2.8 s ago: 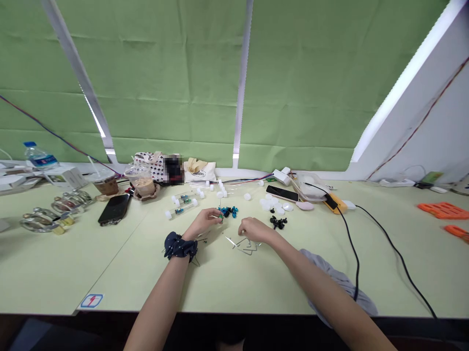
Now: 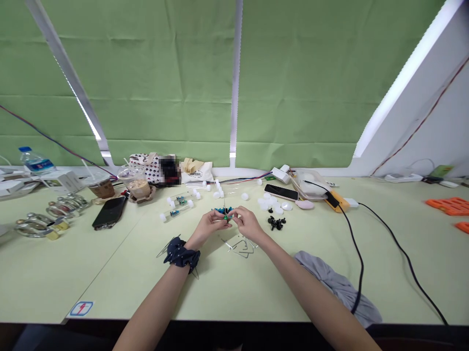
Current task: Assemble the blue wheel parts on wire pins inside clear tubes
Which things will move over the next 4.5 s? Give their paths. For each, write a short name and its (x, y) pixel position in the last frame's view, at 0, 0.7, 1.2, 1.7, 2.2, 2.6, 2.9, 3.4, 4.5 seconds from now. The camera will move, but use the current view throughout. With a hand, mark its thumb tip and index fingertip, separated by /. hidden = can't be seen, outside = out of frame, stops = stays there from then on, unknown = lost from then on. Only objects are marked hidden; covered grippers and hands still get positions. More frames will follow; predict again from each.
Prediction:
small metal hex key: (232, 216) (233, 216) (234, 216) (234, 216) (227, 207) (229, 208) (229, 208) (233, 215) (235, 217)

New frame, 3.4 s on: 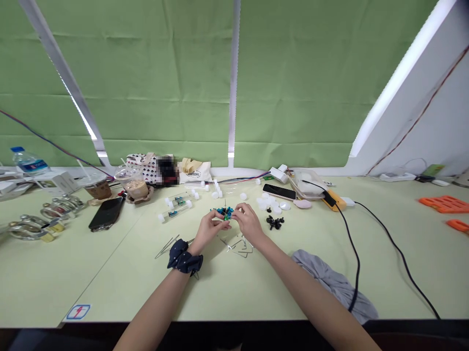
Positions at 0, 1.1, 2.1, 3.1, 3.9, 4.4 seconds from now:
left hand: (229, 222)/(222, 220) (227, 222)/(227, 217) (220, 217)/(220, 213) (217, 215)/(219, 210) (224, 221)/(223, 215) (225, 221)/(223, 216)
right hand: (235, 216)/(232, 219) (238, 213)/(236, 215) (237, 217)/(238, 221) (268, 206)/(268, 207) (232, 218)/(232, 218) (233, 215)/(232, 214)

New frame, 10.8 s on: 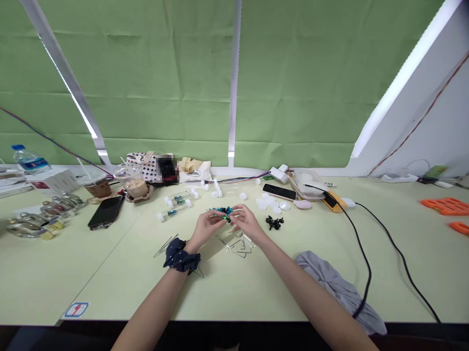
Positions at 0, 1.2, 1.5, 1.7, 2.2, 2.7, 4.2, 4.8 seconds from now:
wire pin with green and blue wheel parts: (227, 218) (265, 203) (265, 196) (249, 198) (234, 211) (221, 212) (224, 218) (220, 214)
clear tube with white end: hidden (247, 189) (236, 200) (227, 208) (224, 215) (221, 210) (222, 219) (220, 214)
left hand: (226, 222)/(225, 217) (247, 194)/(246, 191) (229, 206)/(230, 202) (221, 218)/(222, 213) (219, 222)/(219, 217) (214, 220)/(215, 215) (217, 225)/(217, 222) (214, 223)/(214, 219)
right hand: (232, 217)/(234, 209) (282, 194)/(274, 196) (284, 192)/(277, 193) (270, 194)/(262, 195) (253, 199)/(247, 203) (246, 204)/(240, 203) (245, 205)/(243, 207) (259, 212)/(255, 208)

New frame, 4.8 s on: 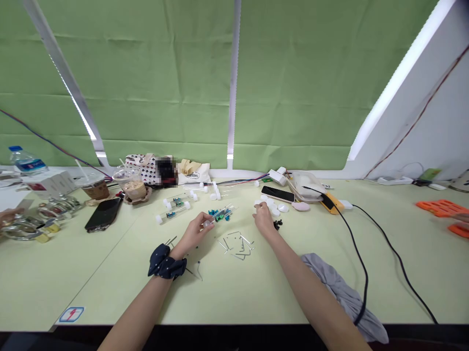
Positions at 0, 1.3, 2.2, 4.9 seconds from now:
wire pin with green and blue wheel parts: (219, 216) (223, 220) (221, 223) (170, 216)
clear tube with white end: (219, 216) (220, 219) (222, 221) (174, 212)
white tube cap: (258, 206) (245, 206) (240, 212) (188, 210)
black power bank with display: (166, 172) (166, 172) (166, 172) (187, 159)
black charging cable: (358, 252) (358, 252) (358, 252) (283, 174)
left hand: (213, 225)/(213, 222) (217, 226)/(216, 223) (220, 229)/(216, 224) (194, 157)/(188, 161)
right hand: (257, 214)/(254, 211) (242, 205)/(240, 205) (234, 213)/(233, 211) (284, 179)/(282, 179)

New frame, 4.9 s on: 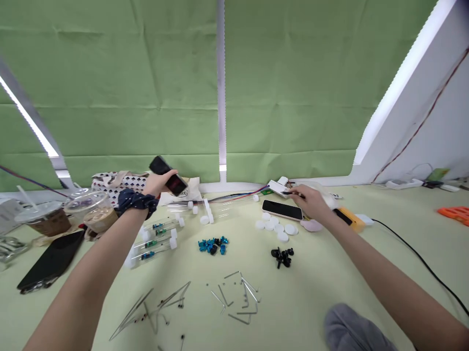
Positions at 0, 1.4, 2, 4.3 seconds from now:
black power bank with display: (169, 176) (228, 180) (208, 170) (198, 185)
black charging cable: (293, 192) (328, 287) (393, 215) (327, 262)
left hand: (178, 173)/(171, 178) (229, 178)/(223, 179) (217, 172)/(201, 172) (204, 184)/(194, 189)
right hand: (292, 195)/(289, 195) (257, 227)/(254, 231) (344, 180)/(339, 179) (278, 187)/(283, 180)

